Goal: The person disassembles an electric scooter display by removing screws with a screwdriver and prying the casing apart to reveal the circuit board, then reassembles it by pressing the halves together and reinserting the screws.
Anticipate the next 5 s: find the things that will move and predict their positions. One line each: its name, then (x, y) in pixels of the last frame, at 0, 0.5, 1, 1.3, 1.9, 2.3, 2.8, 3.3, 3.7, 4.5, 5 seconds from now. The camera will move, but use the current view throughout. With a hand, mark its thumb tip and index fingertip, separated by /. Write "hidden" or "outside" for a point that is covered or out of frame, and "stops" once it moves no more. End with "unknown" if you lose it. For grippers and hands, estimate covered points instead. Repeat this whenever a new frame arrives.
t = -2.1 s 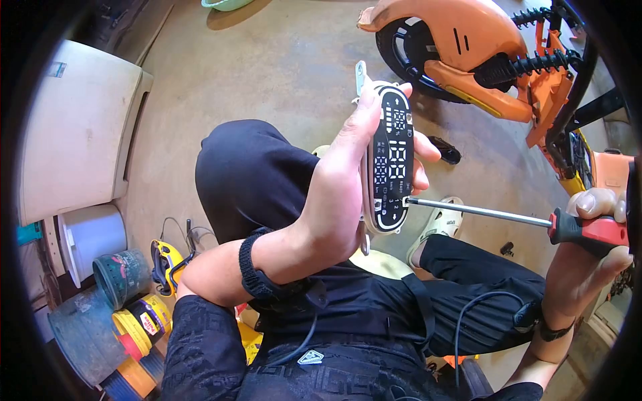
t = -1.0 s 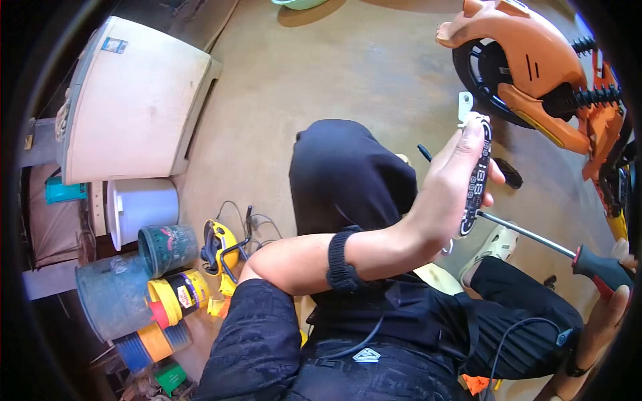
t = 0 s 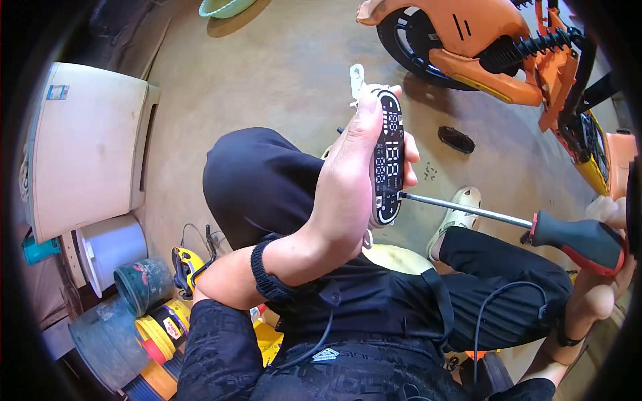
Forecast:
right hand: (569, 273)/(619, 201) (580, 275)/(625, 189) (575, 291)/(616, 218) (575, 311)/(606, 212) (561, 290)/(611, 215) (573, 306)/(624, 208) (573, 291)/(621, 204) (593, 249)/(614, 181) (592, 236)/(615, 173) (581, 293)/(622, 191) (583, 256)/(620, 189)

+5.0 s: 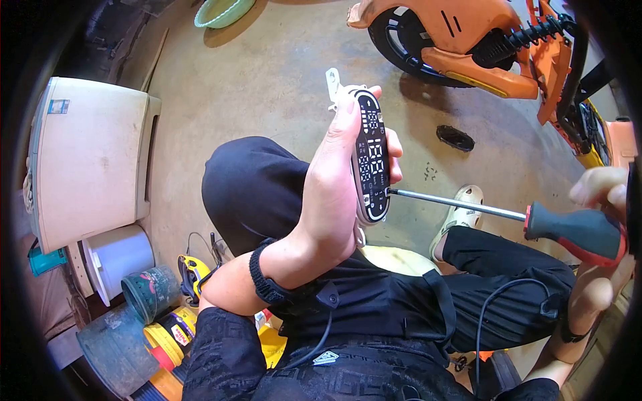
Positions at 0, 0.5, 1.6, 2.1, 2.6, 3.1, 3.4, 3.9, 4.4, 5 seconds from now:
black oval display panel with circuit board: (371, 156) (372, 156) (372, 158) (373, 157) (383, 163) (378, 159) (380, 160) (395, 173) (381, 164) (348, 150)
white plastic display casing: (356, 157) (356, 157) (356, 159) (357, 158) (363, 162) (355, 157) (356, 157) (370, 168) (359, 160) (324, 151)
red and black screwdriver: (537, 221) (539, 214) (538, 221) (541, 216) (576, 206) (588, 192) (590, 192) (554, 192) (491, 154) (437, 157)
small black screw: (388, 191) (388, 191) (388, 193) (390, 193) (407, 171) (423, 148) (426, 153) (439, 173) hidden hidden
left hand: (345, 99)/(381, 96) (343, 98)/(382, 96) (343, 100)/(382, 98) (344, 99)/(384, 96) (368, 106)/(388, 100) (414, 143)/(390, 94) (418, 147)/(392, 96) (433, 168)/(410, 108) (414, 147)/(389, 103) (368, 132)/(355, 96)
right hand: (580, 255)/(620, 180) (581, 270)/(615, 168) unknown

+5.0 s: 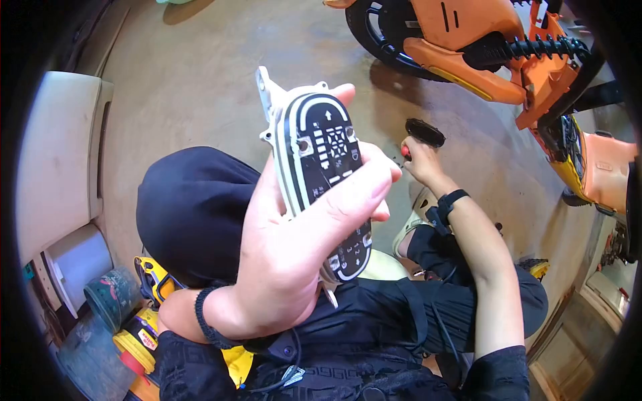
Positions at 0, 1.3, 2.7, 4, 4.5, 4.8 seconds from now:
black oval display panel with circuit board: (330, 183) (340, 206) (442, 214) (470, 225) (474, 226) (485, 223)
white plastic display casing: (297, 183) (313, 214) (434, 219) (451, 226) stops
red and black screwdriver: (406, 153) (546, 361) (479, 240) (516, 240) (524, 248) (526, 249)
left hand: (367, 170)/(340, 99) (215, 119)/(380, 82) (461, 268)/(430, 144) (473, 258)/(433, 137) (474, 261)/(431, 139) (469, 250)/(430, 143)
right hand: (406, 161)/(406, 147) outside (445, 256)/(465, 226) (480, 248)/(496, 215) (483, 252)/(505, 221) (504, 245)/(512, 215)

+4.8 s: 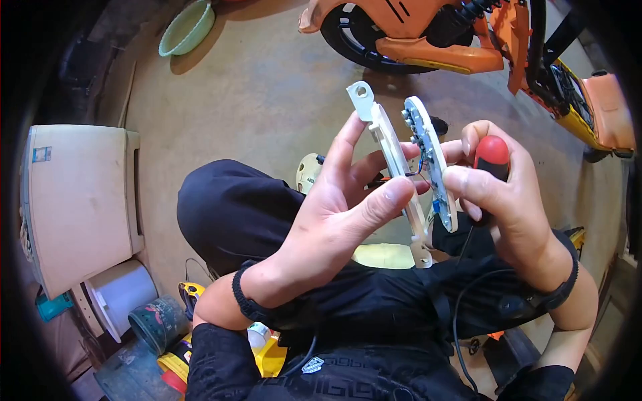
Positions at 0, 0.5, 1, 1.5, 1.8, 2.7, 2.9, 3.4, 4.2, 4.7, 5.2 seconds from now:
black oval display panel with circuit board: (431, 163) (442, 162) (456, 144) (457, 149) (458, 149) (455, 156) (454, 157) (455, 156) (451, 162) (451, 162) (447, 166)
white plastic display casing: (398, 172) (399, 173) (381, 169) (374, 173) stops
red and black screwdriver: (488, 178) (498, 171) (497, 162) (500, 160) (500, 161) (497, 166) (496, 166) (494, 167) (490, 170) stops
left hand: (403, 183)/(372, 116) (401, 178)/(366, 109) (357, 162)/(363, 101) (340, 174)/(362, 99) (346, 178)/(366, 99) (347, 177)/(369, 105) (347, 178)/(370, 105) (347, 177)/(377, 107) (347, 182)/(374, 107) (350, 184)/(370, 106) (353, 182)/(367, 104)
right hand: (452, 176)/(466, 153) (468, 170)/(475, 153) (489, 126)/(452, 125) (493, 130)/(447, 123) (495, 132)/(452, 124) (492, 145)/(441, 130) (493, 147)/(438, 131) (493, 145)/(437, 128) (490, 155)/(430, 125) (487, 161)/(432, 130) (481, 163)/(433, 133)

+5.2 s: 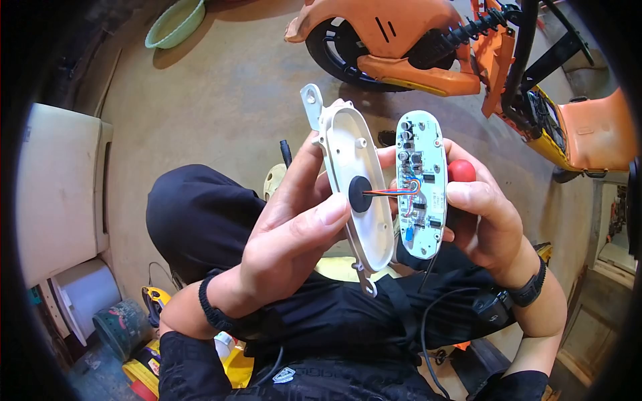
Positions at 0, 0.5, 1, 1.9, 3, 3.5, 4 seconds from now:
black oval display panel with circuit board: (421, 185) (421, 183) (423, 175) (404, 186) (399, 196) (376, 204) (355, 200)
white plastic display casing: (356, 189) (363, 189) (373, 180) (383, 194) (387, 198) (382, 196) (372, 201)
red and black screwdriver: (458, 190) (459, 189) (466, 185) (436, 212) (425, 221) (460, 200) (417, 222)
left hand: (337, 197)/(349, 121) (352, 193)/(357, 131) (369, 186)/(370, 136) (384, 197)/(378, 146) (405, 222)/(384, 155) (380, 199)/(377, 153) (310, 159)/(380, 160)
right hand: (455, 184)/(410, 153) (454, 188)/(418, 155) (446, 188)/(430, 152) (404, 218)/(425, 170) (393, 227)/(416, 182) (420, 204)/(424, 160) (384, 229)/(380, 202)

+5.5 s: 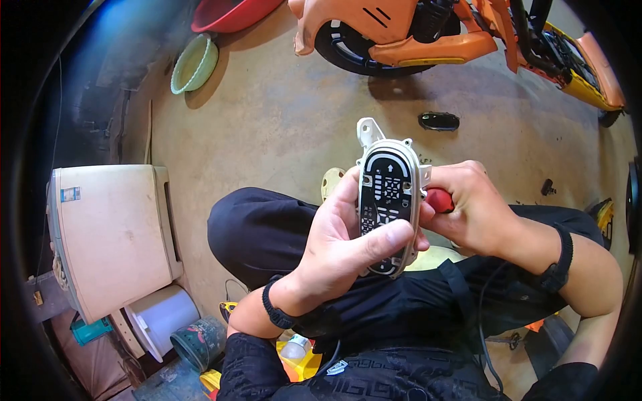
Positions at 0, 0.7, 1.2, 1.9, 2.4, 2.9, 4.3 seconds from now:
black oval display panel with circuit board: (386, 213) (401, 206) (405, 210) (405, 209) (390, 199) (394, 204) (288, 180)
white plastic display casing: (390, 205) (395, 200) (400, 205) (401, 207) (385, 197) (388, 202) (286, 182)
red and black screwdriver: (438, 200) (480, 156) (475, 165) (473, 165) (458, 171) (458, 174) (436, 128)
left hand: (408, 233)/(399, 168) (410, 220)/(404, 161) (412, 224)/(411, 159) (411, 213)/(411, 160) (394, 190)/(401, 159) (402, 207)/(405, 160) (277, 172)/(289, 142)
right hand: (412, 215)/(410, 197) (439, 164)/(420, 132) (431, 165)/(423, 158) (426, 164)/(422, 156) (415, 180)/(407, 146) (415, 186)/(406, 148) (428, 126)/(435, 120)

